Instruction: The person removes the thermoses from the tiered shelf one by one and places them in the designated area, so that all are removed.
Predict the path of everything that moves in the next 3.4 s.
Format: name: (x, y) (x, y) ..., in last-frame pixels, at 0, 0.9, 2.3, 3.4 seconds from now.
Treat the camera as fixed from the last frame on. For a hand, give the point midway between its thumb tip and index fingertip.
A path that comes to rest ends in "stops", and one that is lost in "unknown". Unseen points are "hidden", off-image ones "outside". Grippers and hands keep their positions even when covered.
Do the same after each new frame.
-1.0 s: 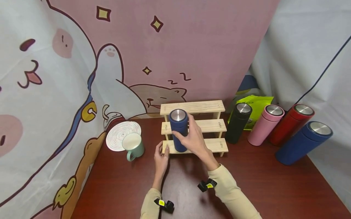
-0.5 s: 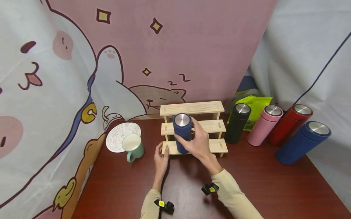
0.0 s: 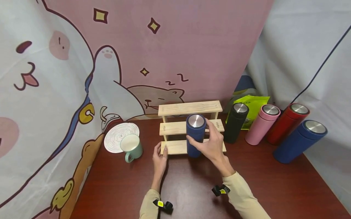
dark blue thermos with steel lid: (195, 135) (223, 134) (262, 138) (270, 141)
right hand: (199, 128) (230, 127) (270, 131) (281, 134)

